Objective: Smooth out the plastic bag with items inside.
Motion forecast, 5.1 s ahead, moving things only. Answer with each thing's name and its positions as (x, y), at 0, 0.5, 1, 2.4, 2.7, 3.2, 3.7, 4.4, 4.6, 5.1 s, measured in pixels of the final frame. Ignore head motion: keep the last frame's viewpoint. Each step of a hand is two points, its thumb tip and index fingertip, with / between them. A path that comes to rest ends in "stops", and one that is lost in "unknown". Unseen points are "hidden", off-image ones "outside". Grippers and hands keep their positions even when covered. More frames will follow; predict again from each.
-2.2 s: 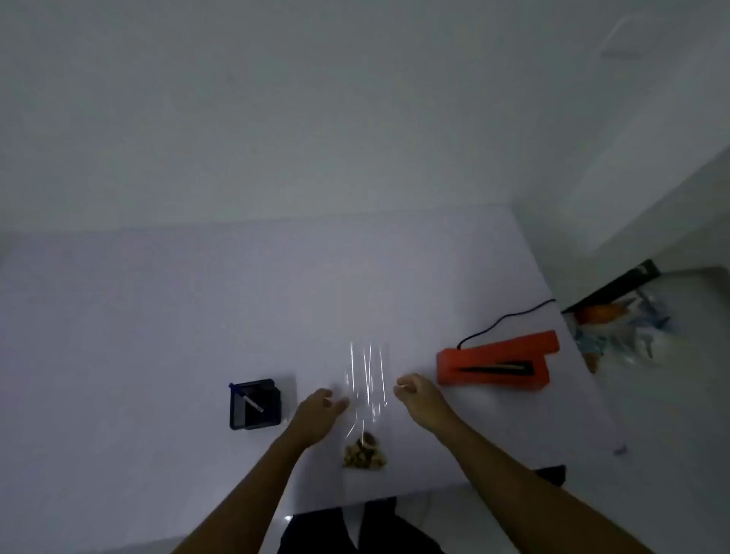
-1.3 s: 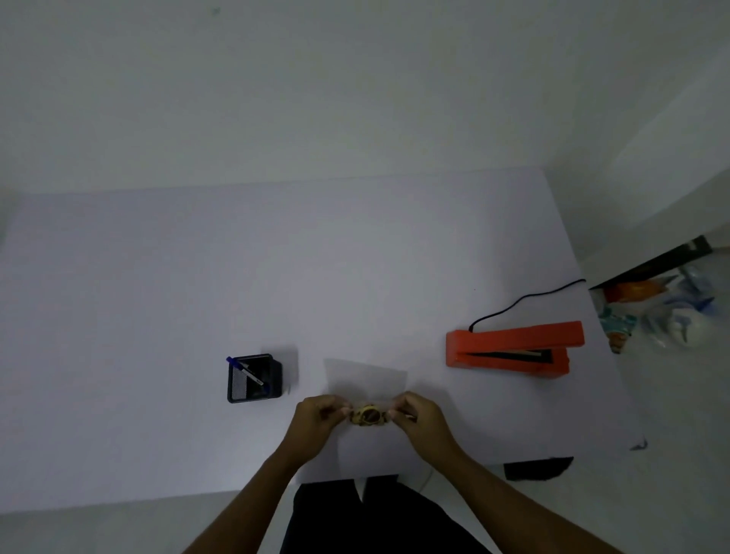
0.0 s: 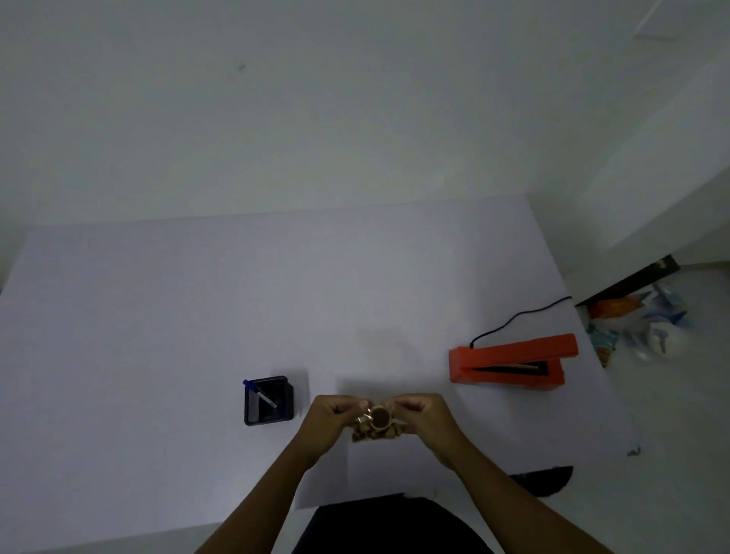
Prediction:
clear plastic bag with brass fittings: (376, 409) (387, 418) (391, 414) (384, 401) (386, 407) (389, 397) (384, 407) (387, 406) (388, 390) (391, 401)
left hand: (366, 403)/(373, 403) (366, 420)/(368, 425) (365, 422)/(365, 427) (413, 465)/(392, 426) (415, 470)/(392, 429) (409, 465)/(391, 430) (409, 466)/(390, 430) (411, 476)/(397, 430) (411, 477)/(398, 423) (414, 474)/(397, 433)
right hand: (389, 405)/(384, 404) (400, 422)/(395, 424) (399, 427)/(398, 428) (400, 401)/(389, 409) (403, 374)/(392, 385) (406, 346)/(394, 353) (381, 366)/(370, 378) (398, 373)/(382, 379) (394, 400)/(379, 410) (413, 353)/(399, 360)

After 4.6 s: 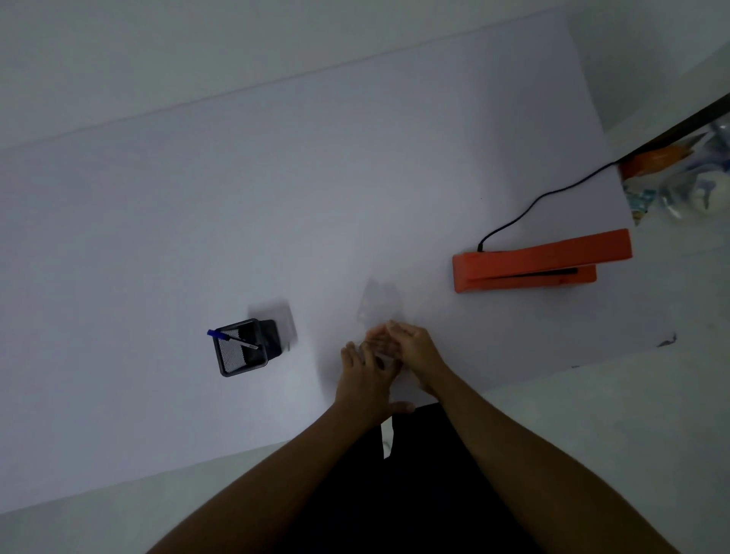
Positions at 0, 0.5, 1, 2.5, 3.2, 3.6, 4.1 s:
clear plastic bag with brass fittings: (380, 316) (385, 327) (385, 327) (388, 320) (378, 330) (383, 330) (379, 348)
left hand: (413, 404)/(396, 347) (416, 402)/(396, 357) (418, 405)/(397, 359) (420, 405)/(397, 356) (418, 412)/(397, 355) (418, 414)/(397, 355) (391, 355)/(365, 332)
right hand: (388, 325)/(373, 338) (407, 268)/(392, 278) (408, 271)/(391, 279) (396, 248)/(381, 260) (402, 310)/(425, 295) (390, 307)/(399, 298) (403, 321)/(399, 324)

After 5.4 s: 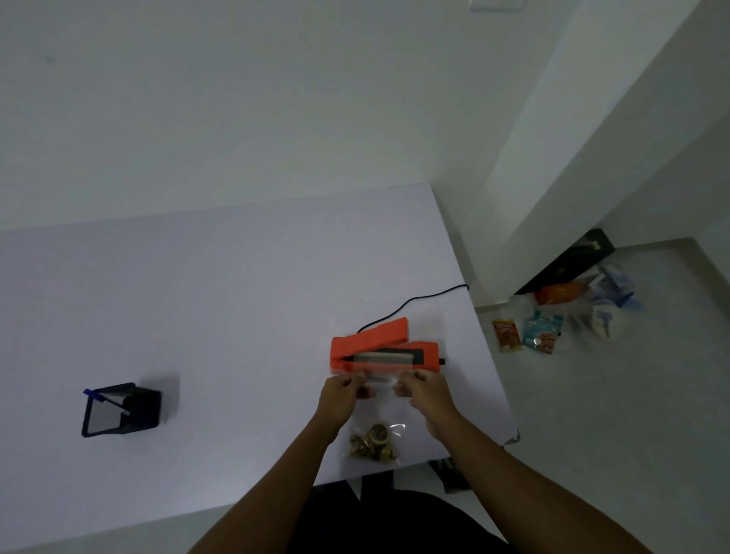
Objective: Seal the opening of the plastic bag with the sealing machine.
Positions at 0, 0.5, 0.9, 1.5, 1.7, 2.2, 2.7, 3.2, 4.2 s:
left hand: (361, 373)/(372, 383) (366, 375)/(376, 385) (367, 377)/(376, 386) (368, 371)/(372, 388) (369, 371)/(373, 386) (366, 380)/(368, 395) (366, 381)/(365, 397) (369, 378)/(372, 393) (368, 375)/(373, 391)
right hand: (400, 376)/(397, 380) (400, 379)/(397, 385) (420, 332)/(415, 355) (406, 321)/(411, 328) (412, 323)/(416, 330) (434, 334)/(432, 346) (438, 344)/(437, 361) (437, 350)/(439, 372) (436, 351)/(443, 379)

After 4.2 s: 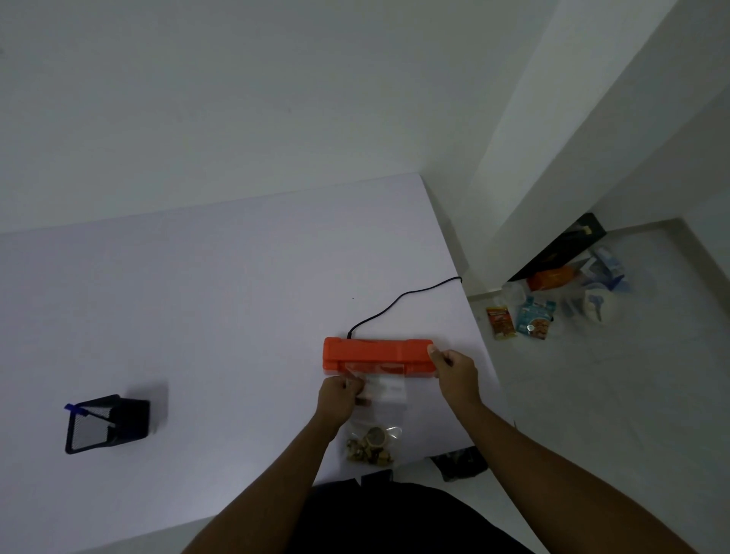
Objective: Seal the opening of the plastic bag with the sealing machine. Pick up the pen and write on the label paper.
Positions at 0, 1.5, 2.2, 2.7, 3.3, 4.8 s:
clear plastic bag with brass fittings: (375, 417) (376, 416) (378, 404) (379, 397) (268, 403) (243, 362)
left hand: (362, 376)/(367, 392) (360, 381)/(365, 388) (364, 366)/(373, 371) (352, 376)/(363, 384) (223, 398)/(238, 395) (201, 401)/(199, 395)
right hand: (431, 348)/(438, 376) (380, 318)/(367, 305) (432, 374)/(429, 359) (415, 411)/(398, 397) (291, 424)/(288, 426) (252, 397)/(265, 377)

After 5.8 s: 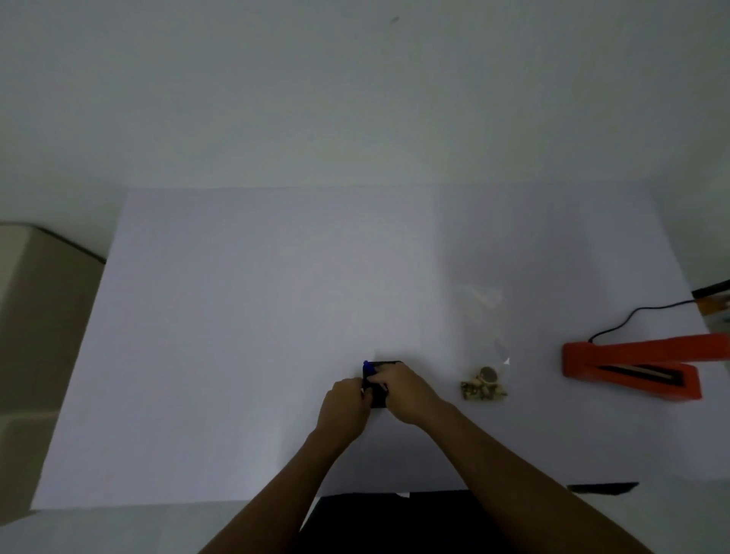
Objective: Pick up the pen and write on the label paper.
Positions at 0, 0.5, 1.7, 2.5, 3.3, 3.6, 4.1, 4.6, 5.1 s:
blue pen: (372, 370) (419, 347) (517, 364) (451, 401) (454, 396) (435, 394) (446, 398) (455, 398) (445, 397)
black mesh pen holder: (380, 385) (349, 346) stops
left hand: (366, 387)/(367, 401) (331, 350)/(328, 367) (358, 366)/(355, 391) (343, 389)/(338, 397) (387, 404)/(385, 403) (392, 396)/(392, 391) (401, 400)/(407, 390) (408, 411)/(405, 406) (405, 405)/(403, 409)
right hand: (382, 394)/(366, 389) (417, 357)/(411, 325) (503, 352)/(506, 370) (437, 382)/(438, 410) (441, 374)/(435, 403) (424, 375)/(410, 392) (436, 379)/(422, 396) (444, 377)/(428, 394) (428, 388)/(425, 391)

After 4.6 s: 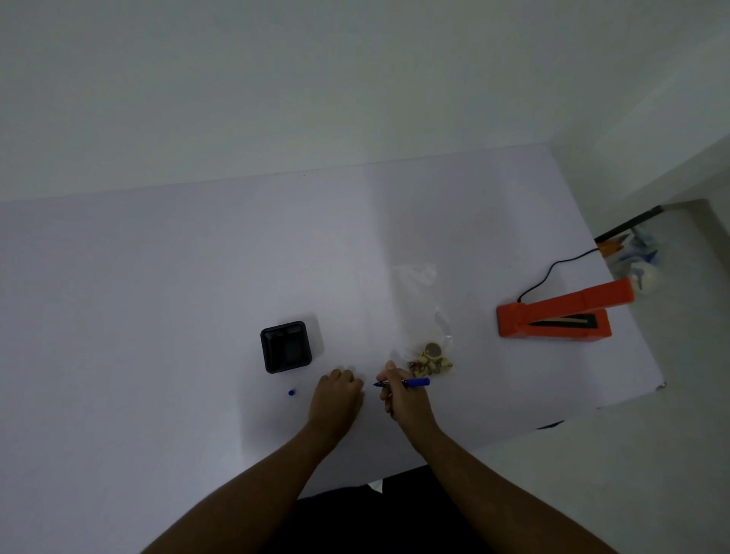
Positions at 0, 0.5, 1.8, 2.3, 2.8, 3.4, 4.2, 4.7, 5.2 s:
blue pen: (403, 383) (393, 383) (361, 387) (352, 389) stops
left hand: (360, 403)/(356, 399) (356, 398)/(354, 403) (339, 380)/(337, 390) (331, 382)/(328, 385) (327, 382)/(325, 384) (326, 383)/(325, 384) (329, 383)/(326, 384) (330, 383)/(326, 384) (335, 382)/(328, 384)
right hand: (390, 364)/(376, 384) (375, 378)/(373, 382) (344, 375)/(343, 380) (338, 383)/(341, 395) stops

